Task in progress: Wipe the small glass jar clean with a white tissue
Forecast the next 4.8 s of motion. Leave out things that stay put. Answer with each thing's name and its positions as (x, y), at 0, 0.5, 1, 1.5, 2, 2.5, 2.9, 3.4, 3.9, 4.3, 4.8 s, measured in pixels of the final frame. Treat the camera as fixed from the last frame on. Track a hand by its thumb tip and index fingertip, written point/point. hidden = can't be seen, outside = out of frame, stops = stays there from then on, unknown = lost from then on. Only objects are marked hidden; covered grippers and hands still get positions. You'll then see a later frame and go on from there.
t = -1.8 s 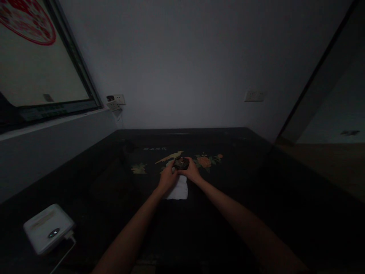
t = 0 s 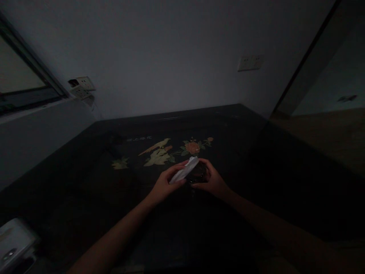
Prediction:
white tissue: (184, 171) (189, 178) (189, 180) (183, 176) (189, 178) (190, 182) (194, 186) (192, 184) (189, 182) (192, 186) (193, 187)
left hand: (186, 180)/(187, 168) (181, 187)/(195, 175) (181, 189)/(194, 178) (178, 181)/(188, 169) (183, 187)/(194, 173) (182, 193)/(196, 180) (191, 196)/(199, 181) (186, 195)/(196, 184) (187, 194)/(196, 184) (188, 197)/(194, 176) (187, 200)/(199, 183)
right hand: (192, 187)/(195, 161) (193, 188)/(195, 161) (194, 187)/(196, 162) (194, 190)/(195, 162) (193, 188)/(194, 161) (194, 188)/(193, 162) (193, 185)/(192, 163) (193, 186)/(191, 162) (195, 185)/(191, 163) (193, 187)/(189, 165) (193, 186)/(192, 164)

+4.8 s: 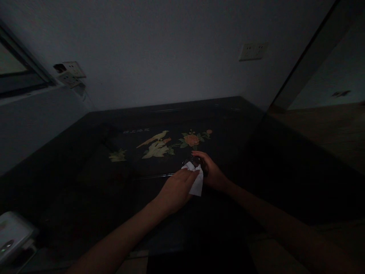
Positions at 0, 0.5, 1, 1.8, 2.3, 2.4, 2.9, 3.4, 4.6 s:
small dark glass jar: (197, 165) (197, 164) (198, 163) (199, 163) (199, 164) (200, 163) (198, 162) (199, 164) (204, 160)
white tissue: (194, 177) (193, 176) (192, 173) (197, 173) (193, 171) (194, 172) (200, 174) (193, 171) (198, 170)
left hand: (188, 190)/(199, 173) (188, 188)/(198, 173) (193, 179)/(196, 174) (195, 178)/(199, 173) (193, 176)/(196, 170) (193, 178)/(197, 172) (197, 184)/(203, 167) (193, 176)/(197, 168) (194, 181)/(203, 165)
right hand: (193, 176)/(192, 155) (194, 179)/(192, 155) (197, 175)/(192, 152) (197, 174)/(191, 152) (197, 174)/(192, 153) (197, 175)/(191, 153) (196, 171)/(192, 152) (196, 176)/(191, 153) (199, 174)/(197, 148)

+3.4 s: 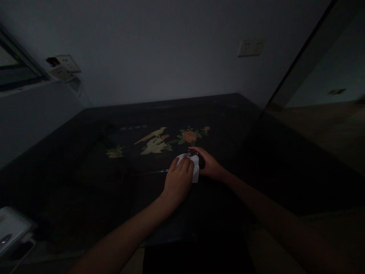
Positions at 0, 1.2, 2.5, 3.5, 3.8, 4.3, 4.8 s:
small dark glass jar: (196, 159) (201, 155) hidden (201, 158) (203, 158) stops
white tissue: (190, 166) (195, 165) (195, 165) (201, 172) (198, 168) stops
left hand: (190, 170)/(194, 163) (190, 176)/(200, 160) (191, 167)/(199, 164) (198, 181)/(206, 172) (195, 178)/(203, 169) (194, 174)/(202, 167) (194, 175)/(205, 167)

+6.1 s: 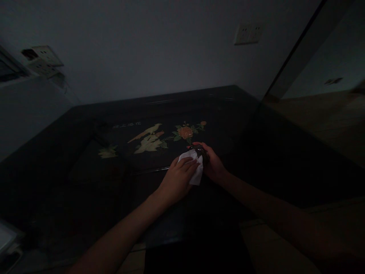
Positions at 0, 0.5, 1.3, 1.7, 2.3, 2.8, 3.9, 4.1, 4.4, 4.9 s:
left hand: (189, 179)/(200, 165) (197, 171)/(204, 169) (190, 179)/(198, 166) (197, 175)/(202, 170) (190, 172)/(198, 163) (190, 174)/(199, 163) (191, 174)/(199, 163) (189, 172)/(197, 160) (190, 176)/(200, 164) (200, 179)/(205, 164)

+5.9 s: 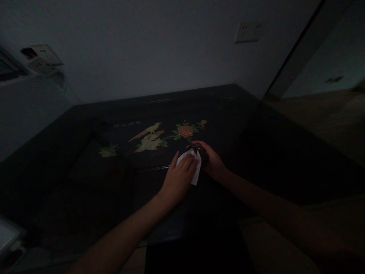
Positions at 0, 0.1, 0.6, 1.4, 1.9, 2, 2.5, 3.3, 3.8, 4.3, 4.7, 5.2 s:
left hand: (190, 175)/(199, 162) (192, 177)/(201, 164) (202, 177)/(206, 163) (189, 172)/(198, 160) (203, 177)/(206, 163) (203, 177)/(206, 164) (191, 175)/(199, 166) (196, 176)/(203, 170) (197, 179)/(204, 167) (189, 170)/(198, 161) (198, 178)/(205, 170) (199, 180)/(205, 169)

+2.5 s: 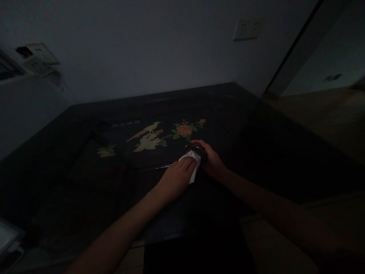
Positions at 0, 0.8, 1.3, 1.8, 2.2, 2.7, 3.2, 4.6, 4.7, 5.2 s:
left hand: (190, 174)/(198, 165) (195, 175)/(202, 169) (196, 178)/(202, 166) (188, 169)/(197, 160) (197, 177)/(203, 169) (197, 179)/(204, 168) (189, 172)/(197, 160) (195, 176)/(200, 170) (194, 174)/(200, 167) (190, 169)/(197, 159)

